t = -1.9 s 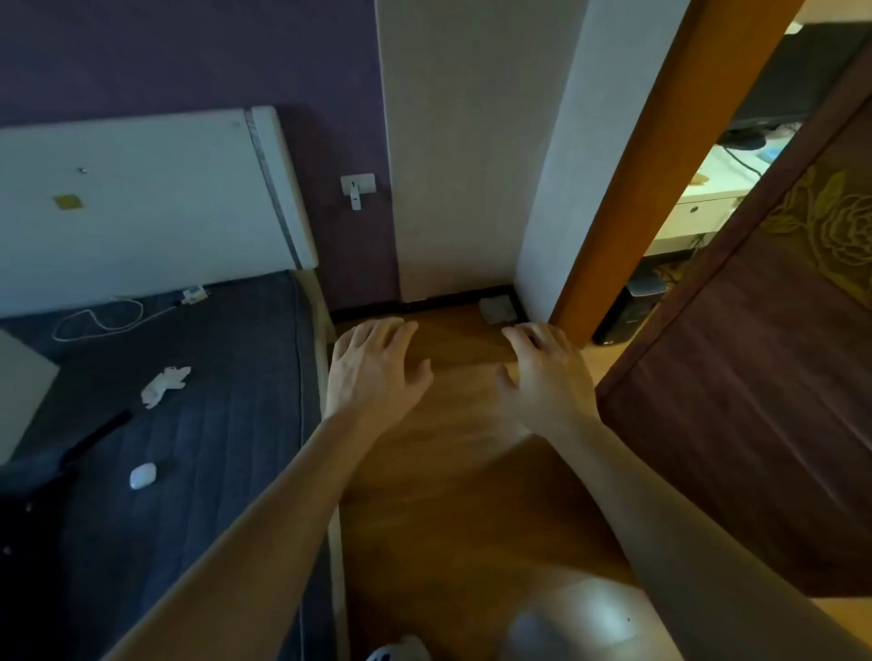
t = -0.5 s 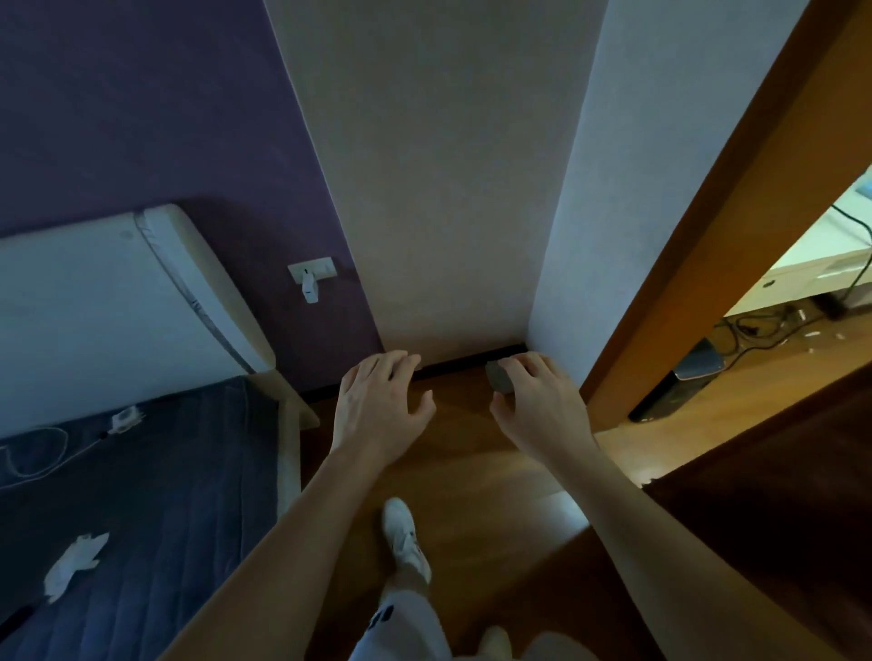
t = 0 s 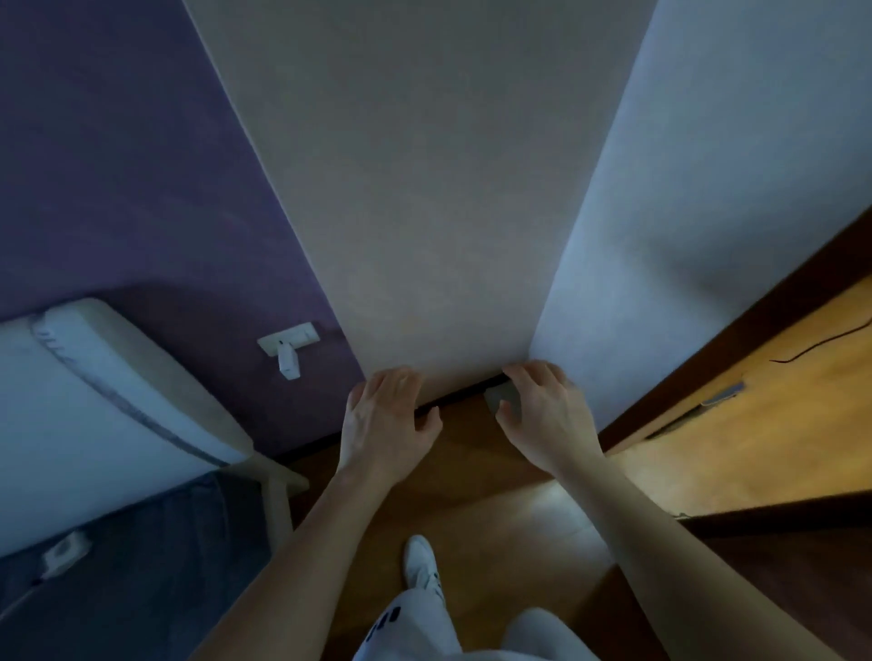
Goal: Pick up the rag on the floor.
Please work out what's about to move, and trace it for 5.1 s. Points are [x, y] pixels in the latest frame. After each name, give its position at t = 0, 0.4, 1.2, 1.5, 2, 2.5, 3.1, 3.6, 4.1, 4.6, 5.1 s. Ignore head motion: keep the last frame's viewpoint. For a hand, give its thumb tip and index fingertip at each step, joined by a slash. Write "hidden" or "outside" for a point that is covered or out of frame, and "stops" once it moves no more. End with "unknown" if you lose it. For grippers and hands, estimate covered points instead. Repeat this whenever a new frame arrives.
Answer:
gray cloth rag: [500, 398] [500, 398] [500, 398] [500, 398] [507, 409] [500, 451] [496, 466] [495, 467] [492, 466] [498, 471] [499, 466]
left hand: [433, 407]/[419, 377] [439, 362]/[432, 337] [485, 443]/[482, 425] [486, 448]/[487, 432] [489, 444]/[494, 424] [479, 470]/[491, 454] [475, 485]/[488, 465] [472, 479]/[483, 470] [480, 455]/[477, 454] [474, 488]/[489, 475] [480, 491]/[492, 473]
right hand: [502, 401]/[509, 370] [501, 361]/[512, 338] [512, 457]/[519, 440] [501, 459]/[509, 444] [502, 441]/[509, 422] [485, 491]/[488, 473] [496, 499]/[501, 470] [503, 489]/[503, 474] [509, 466]/[518, 466] [513, 467]/[516, 467] [490, 488]/[495, 472]

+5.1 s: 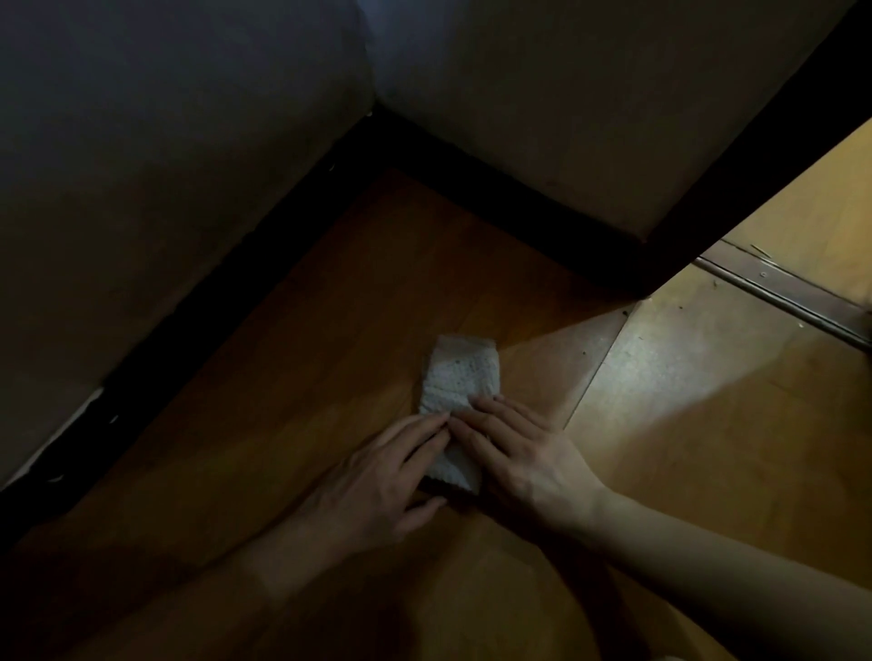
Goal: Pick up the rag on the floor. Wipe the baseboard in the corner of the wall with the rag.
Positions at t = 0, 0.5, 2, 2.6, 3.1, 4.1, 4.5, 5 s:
gray cloth rag: [459, 398] [458, 399] [246, 421] [70, 492] [109, 451] [153, 403] [144, 413] [204, 350]
left hand: [443, 501]/[447, 427] [427, 421]/[436, 418] [267, 546]/[213, 498] [254, 578]/[214, 555] [251, 581]/[207, 556] [252, 580]/[202, 550] stops
right hand: [468, 475]/[456, 420] [473, 424]/[472, 400] [262, 434]/[258, 405] [83, 497]/[92, 476] [122, 447]/[125, 427] [160, 409]/[168, 380] [157, 417]/[161, 395] [213, 353]/[220, 339]

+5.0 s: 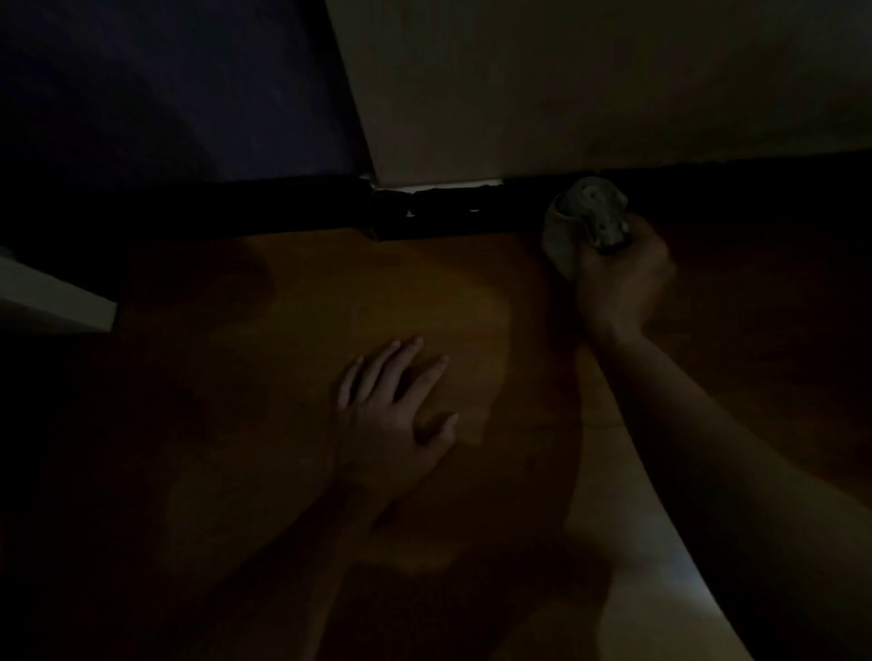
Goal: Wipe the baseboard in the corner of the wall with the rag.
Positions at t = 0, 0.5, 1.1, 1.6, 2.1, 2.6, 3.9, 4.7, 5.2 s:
gray cloth rag: [583, 223] [561, 225] [576, 223] [586, 222] [642, 219] [605, 221] [768, 273] [627, 221] [645, 218]
left hand: [449, 410]/[439, 357] [447, 406]/[436, 351] [446, 407]/[434, 352] [446, 405]/[435, 352] [445, 406]/[434, 353] [447, 408]/[441, 353] [511, 387]/[525, 333] [520, 377]/[535, 329] [520, 379]/[535, 330]
right hand: [592, 233]/[599, 227] [569, 233]/[582, 224] [585, 238]/[592, 223] [593, 235]/[601, 223] [650, 233]/[670, 217] [612, 231]/[620, 220] [767, 278]/[785, 266] [634, 229]/[639, 229] [658, 233]/[661, 228]

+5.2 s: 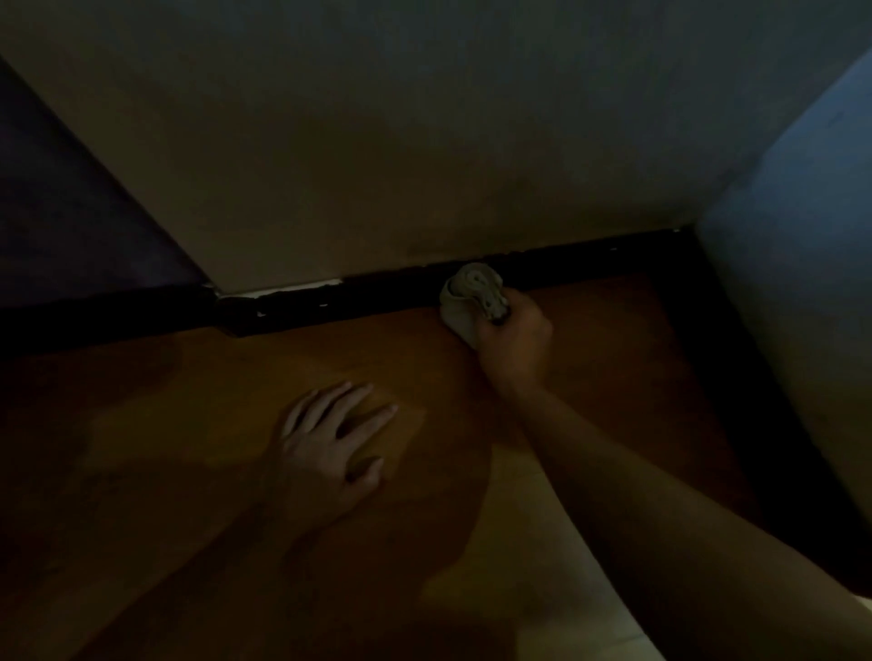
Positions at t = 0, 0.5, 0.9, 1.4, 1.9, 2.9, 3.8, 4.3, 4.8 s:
gray cloth rag: [471, 300] [500, 295] [494, 295] [524, 293] [558, 287] [423, 307] [462, 301] [565, 285] [571, 283]
left hand: [378, 460]/[391, 408] [401, 455]/[402, 402] [404, 455]/[404, 398] [410, 450]/[405, 396] [419, 442]/[407, 407] [418, 448]/[405, 406] [424, 443]/[410, 397] [442, 435]/[429, 395] [445, 435]/[434, 390]
right hand: [482, 312]/[487, 307] [511, 308]/[515, 300] [502, 306]/[506, 303] [529, 298]/[535, 297] [567, 292]/[572, 289] [427, 316]/[436, 310] [470, 312]/[477, 303] [573, 297]/[577, 293] [578, 294]/[580, 293]

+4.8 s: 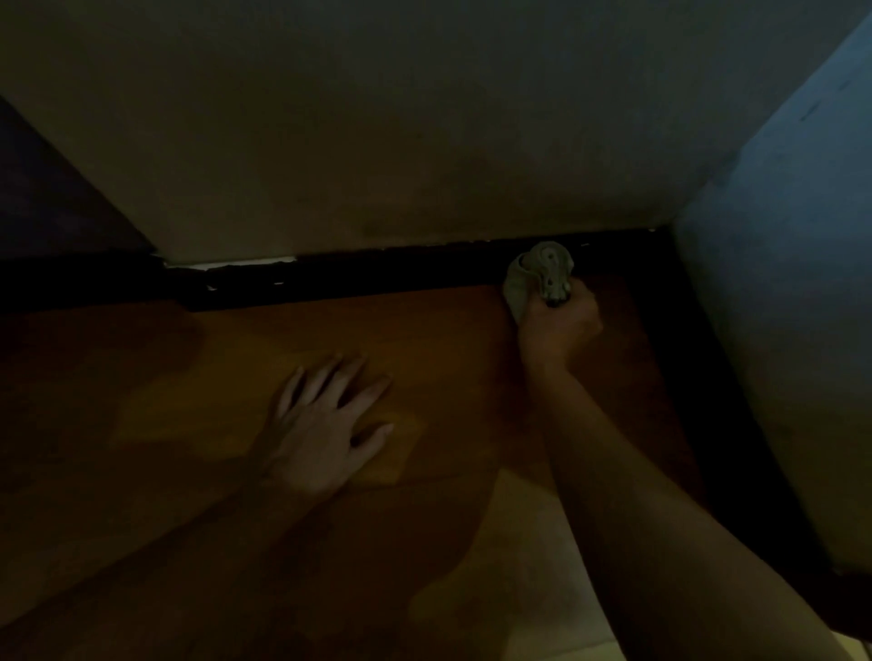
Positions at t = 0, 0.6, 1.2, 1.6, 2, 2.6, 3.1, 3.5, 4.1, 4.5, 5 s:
gray cloth rag: [538, 278] [469, 285] [540, 279] [502, 282] [578, 275] [539, 279] [568, 279] [594, 275] [537, 278] [469, 283] [514, 280]
left hand: [389, 424]/[388, 378] [389, 424]/[387, 377] [390, 424]/[388, 379] [392, 422]/[391, 376] [415, 414]/[410, 365] [413, 414]/[409, 369] [414, 413]/[411, 363] stops
right hand: [545, 289]/[548, 288] [476, 302]/[481, 291] [546, 290]/[545, 291] [513, 300]/[515, 288] [584, 284]/[587, 283] [550, 294]/[552, 290] [586, 288]/[585, 288] [602, 281]/[601, 285] [545, 292]/[547, 291] [481, 303]/[487, 288] [525, 295]/[528, 286]

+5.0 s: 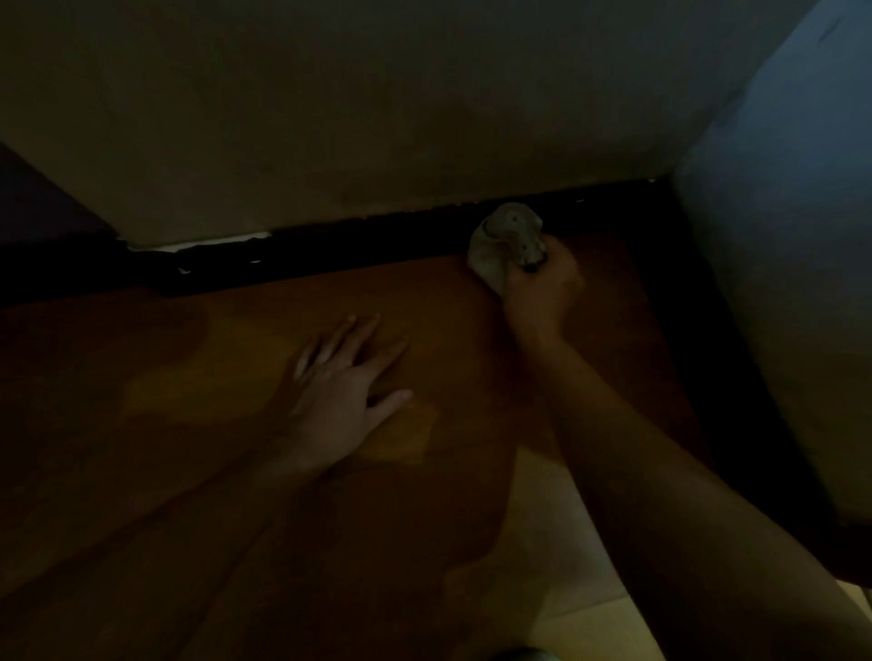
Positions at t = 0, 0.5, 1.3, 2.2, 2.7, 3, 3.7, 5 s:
gray cloth rag: [505, 243] [562, 234] [624, 231] [709, 277] [709, 364] [638, 297] [653, 263] [663, 288]
left hand: [411, 389]/[405, 334] [416, 391]/[410, 333] [451, 387]/[465, 334] [474, 384]/[522, 369] [471, 379]/[520, 358] [473, 376]/[513, 355] [478, 372]/[526, 346] [476, 371]/[520, 349]
right hand: [518, 259]/[521, 249] [573, 248]/[575, 243] [627, 241]/[624, 243] [697, 273]/[710, 277] [703, 359]/[703, 380] [630, 308]/[634, 311] [656, 271]/[654, 286] [667, 298]/[665, 315]

